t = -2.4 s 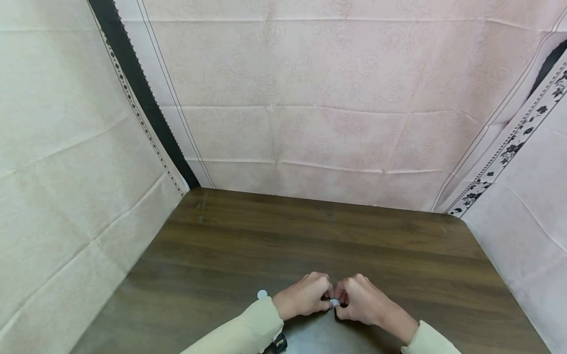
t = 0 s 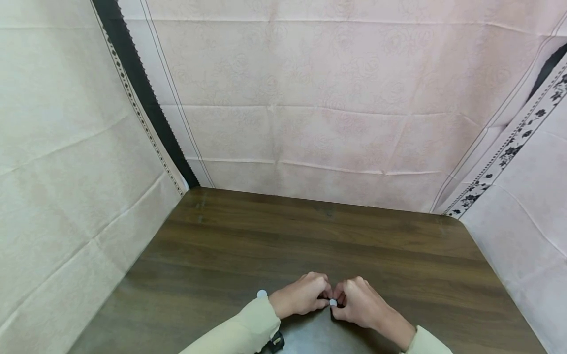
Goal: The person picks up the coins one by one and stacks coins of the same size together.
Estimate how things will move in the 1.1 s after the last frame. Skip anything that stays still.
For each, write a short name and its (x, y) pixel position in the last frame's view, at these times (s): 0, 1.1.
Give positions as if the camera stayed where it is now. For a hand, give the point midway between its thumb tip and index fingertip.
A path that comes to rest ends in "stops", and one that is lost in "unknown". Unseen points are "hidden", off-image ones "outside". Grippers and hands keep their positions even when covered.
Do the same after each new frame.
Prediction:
left hand: (329, 302) (324, 291)
right hand: (332, 307) (338, 295)

